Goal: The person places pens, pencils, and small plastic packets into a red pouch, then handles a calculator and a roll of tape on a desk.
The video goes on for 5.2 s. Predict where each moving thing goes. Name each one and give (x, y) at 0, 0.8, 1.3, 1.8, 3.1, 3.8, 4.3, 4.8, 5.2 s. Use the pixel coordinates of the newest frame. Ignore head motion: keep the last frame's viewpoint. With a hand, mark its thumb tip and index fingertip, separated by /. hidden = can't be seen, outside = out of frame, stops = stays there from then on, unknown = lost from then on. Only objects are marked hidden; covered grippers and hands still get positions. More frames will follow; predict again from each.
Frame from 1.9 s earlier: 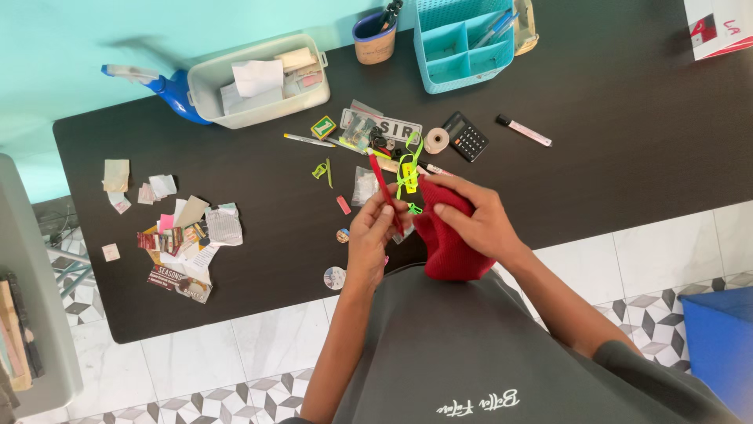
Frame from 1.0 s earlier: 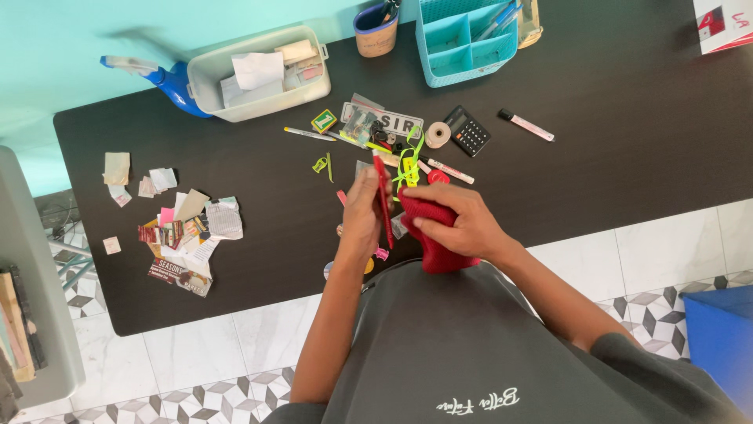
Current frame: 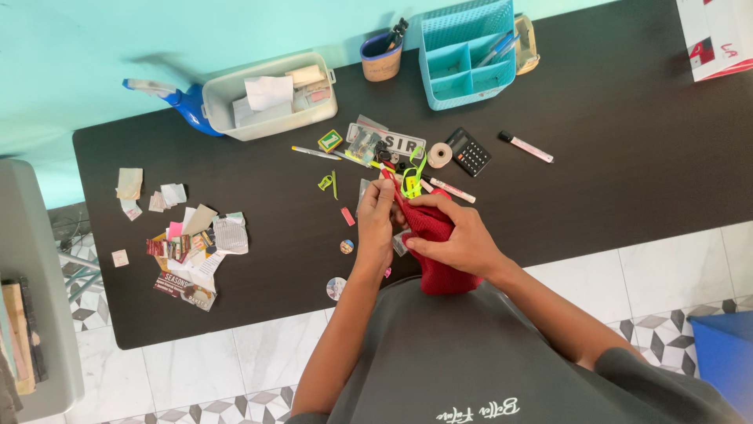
red pen with white end: (398, 198) (407, 176) (441, 163) (402, 191) (408, 198) (398, 196) (417, 201) (408, 205) (406, 205)
red cloth pouch: (441, 245) (443, 235) (465, 228) (438, 248) (436, 242) (457, 231) (456, 214) (446, 217) (448, 223)
left hand: (386, 183)/(397, 189) (441, 350)/(473, 320) (441, 373)/(493, 324) (399, 193)/(416, 189) (400, 195)/(423, 186) (391, 196)/(409, 184) (411, 213)/(423, 199) (414, 214)/(409, 190) (410, 213)/(408, 189)
right hand: (411, 244)/(412, 203) (427, 208)/(427, 182) (458, 195)/(459, 172) (418, 236)/(413, 204) (426, 224)/(411, 197) (444, 210)/(438, 177) (442, 195)/(435, 163) (436, 212)/(428, 171) (438, 218)/(425, 177)

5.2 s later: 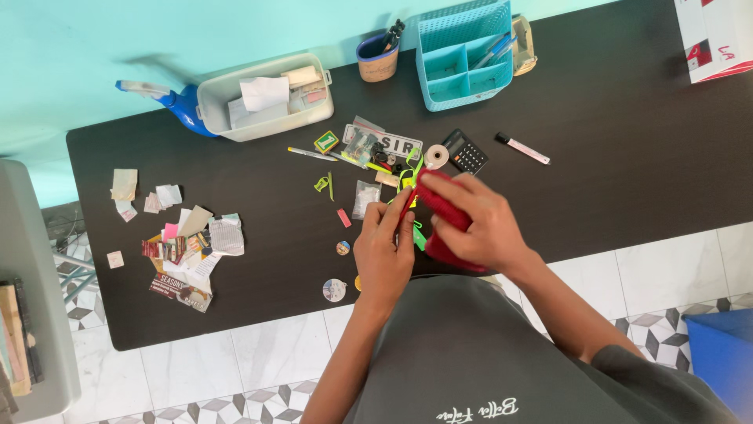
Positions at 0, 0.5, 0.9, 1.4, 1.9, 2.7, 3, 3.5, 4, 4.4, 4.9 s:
red pen with white end: (407, 205) (412, 203) (412, 213) (427, 205) (437, 207) (459, 200) (464, 202) (453, 194) stops
red cloth pouch: (449, 224) (453, 238) (455, 232) (455, 223) (466, 223) (494, 248) (503, 236) (491, 245) (487, 258) (489, 258) (517, 229)
left hand: (411, 213)/(409, 189) (411, 215)/(407, 192) (419, 221)/(416, 200) (423, 216)/(430, 198) (429, 214)/(442, 199) (454, 212)/(457, 191) (442, 204)/(463, 195) (423, 190)/(455, 186) (417, 192)/(449, 188) (420, 192)/(448, 187) (442, 201)/(451, 185)
right hand: (440, 219)/(428, 178) (436, 228)/(422, 188) (442, 220)/(430, 180) (448, 215)/(441, 176) (456, 214)/(453, 175) (479, 234)/(470, 199) (489, 224)/(476, 192) (472, 239)/(453, 205) (468, 257)/(446, 226) (468, 261)/(444, 234) (503, 217)/(493, 178)

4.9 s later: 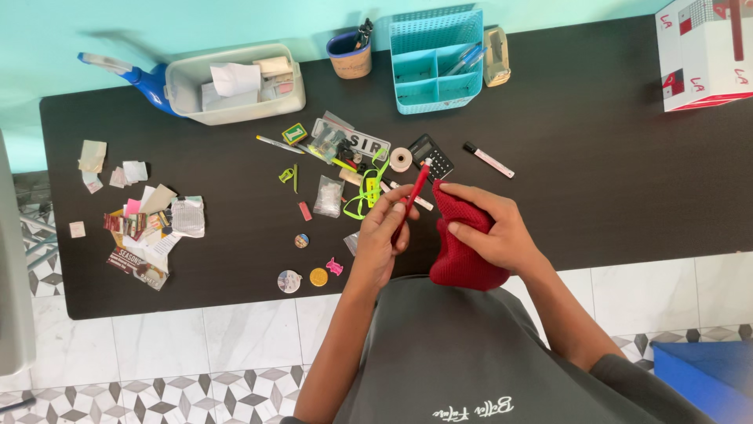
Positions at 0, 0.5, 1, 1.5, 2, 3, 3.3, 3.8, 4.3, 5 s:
red pen with white end: (409, 203) (414, 209) (415, 207) (408, 202) (410, 210) (412, 223) (420, 220) (427, 201) (434, 234) (436, 224)
red cloth pouch: (465, 239) (458, 233) (462, 236) (457, 240) (455, 233) (460, 236) (462, 240) (444, 224) (439, 230) (425, 240)
left hand: (399, 205)/(410, 190) (404, 212)/(421, 198) (403, 211)/(419, 195) (409, 213)/(407, 191) (414, 217)/(412, 194) (416, 236)/(410, 218) (413, 228)/(417, 220) (418, 215)/(425, 200) (431, 237)/(435, 226) (429, 229)/(433, 221)
right hand: (453, 226)/(445, 187) (450, 215)/(440, 177) (449, 219)/(434, 189) (440, 224)/(424, 190) (441, 215)/(426, 180) (435, 207)/(433, 196) (438, 213)/(434, 201) (434, 208)/(428, 174) (432, 212)/(435, 212) (445, 213)/(442, 213)

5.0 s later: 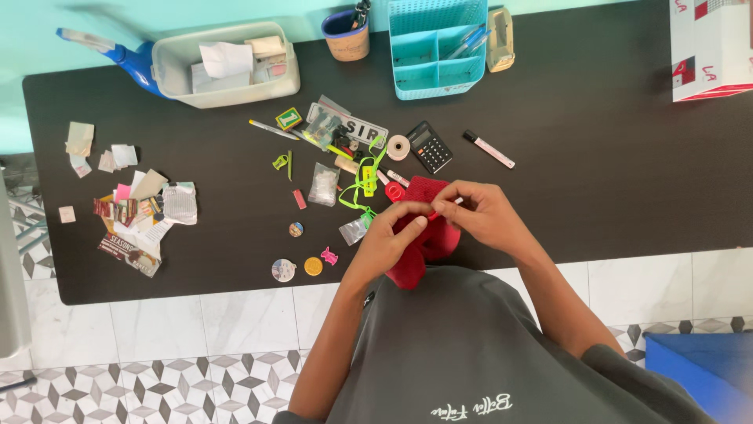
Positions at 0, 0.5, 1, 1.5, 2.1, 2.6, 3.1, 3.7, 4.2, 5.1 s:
red pen with white end: (433, 216) (414, 181) (397, 189) (394, 189) (392, 188) (394, 193) (393, 193) (383, 179) (388, 194) (384, 180)
red cloth pouch: (421, 232) (403, 212) (401, 202) (399, 203) (398, 207) (398, 206) (395, 206) (402, 211) (400, 210) (407, 216)
left hand: (426, 221)/(431, 212) (396, 195)/(404, 186) (381, 192)/(388, 175) (377, 191)/(383, 173) (386, 193)/(389, 175) (378, 192)/(384, 175) (377, 193)/(382, 176) (393, 196)/(398, 181) (386, 198)/(390, 180) (395, 199)/(401, 184)
right hand: (442, 205)/(439, 204) (440, 203)/(435, 189) (415, 214)/(413, 198) (419, 211)/(415, 196) (418, 214)/(408, 193) (420, 217)/(409, 198) (420, 220)/(411, 198) (416, 216)/(407, 193) (413, 225)/(403, 203) (417, 208)/(404, 189)

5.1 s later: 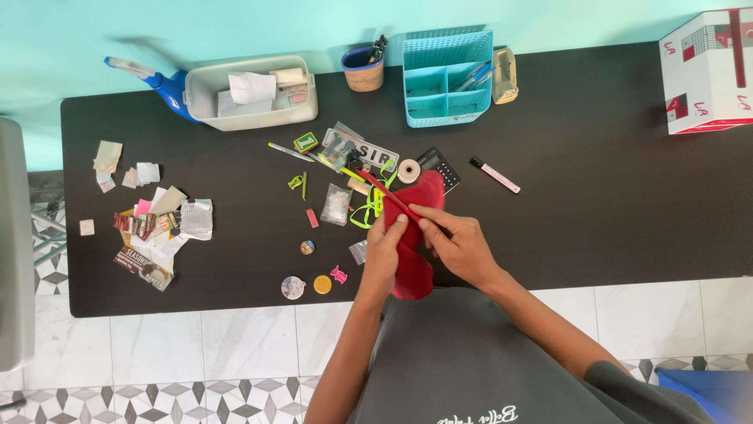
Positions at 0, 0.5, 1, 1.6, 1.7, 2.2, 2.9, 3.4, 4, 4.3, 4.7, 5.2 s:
red pen with white end: (393, 198) (392, 201) (390, 213) (388, 204) (385, 205) (388, 206) (388, 221) (394, 205) (438, 222) (459, 205) (400, 213) (397, 209)
red cloth pouch: (413, 233) (409, 230) (391, 219) (393, 217) (388, 216) (399, 220) (379, 213) (402, 219) (424, 254) (427, 245) (399, 217) (399, 219)
left hand: (402, 217)/(408, 203) (391, 209)/(404, 205) (352, 207)/(374, 197) (371, 200)/(380, 187) (360, 198)/(372, 185) (375, 210)/(387, 200) (352, 201)/(363, 187) (389, 209)/(400, 196) (432, 232)/(438, 239) (410, 217)/(419, 211) (364, 198)/(385, 192) (370, 200)/(388, 193)
right hand: (423, 224)/(411, 206) (420, 227)/(415, 223) (422, 234)/(417, 233) (414, 237)/(414, 226) (411, 242)/(413, 232) (423, 228)/(420, 228) (420, 240)/(416, 238) (422, 226)/(422, 234) (447, 203)/(443, 205) (485, 184)/(476, 185) (419, 237)/(420, 228) (414, 236)/(417, 231)

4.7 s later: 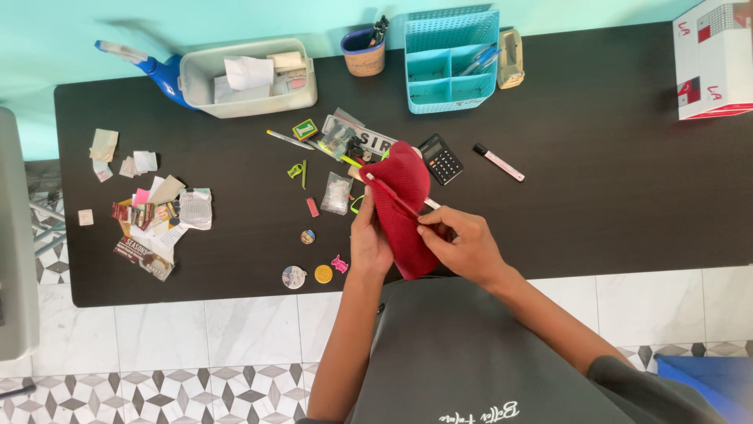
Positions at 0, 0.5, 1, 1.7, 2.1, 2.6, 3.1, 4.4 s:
red pen with white end: (402, 204) (399, 200) (422, 218) (428, 226) (448, 208) (459, 204) (395, 178) (402, 169)
red cloth pouch: (401, 207) (402, 210) (420, 239) (426, 249) (432, 247) (426, 250) (417, 215) (431, 197)
left hand: (366, 188)/(387, 181) (371, 190)/(390, 183) (416, 205)/(431, 203) (428, 215)/(441, 214) (434, 218)/(448, 224) (425, 221)/(439, 229) (389, 190)/(403, 181) (400, 183)/(416, 178)
right hand: (422, 229)/(422, 220) (417, 228)/(420, 222) (433, 209)/(433, 181) (437, 203)/(438, 199) (457, 179)/(459, 179) (480, 171)/(486, 173) (431, 201)/(421, 186) (448, 187)/(436, 184)

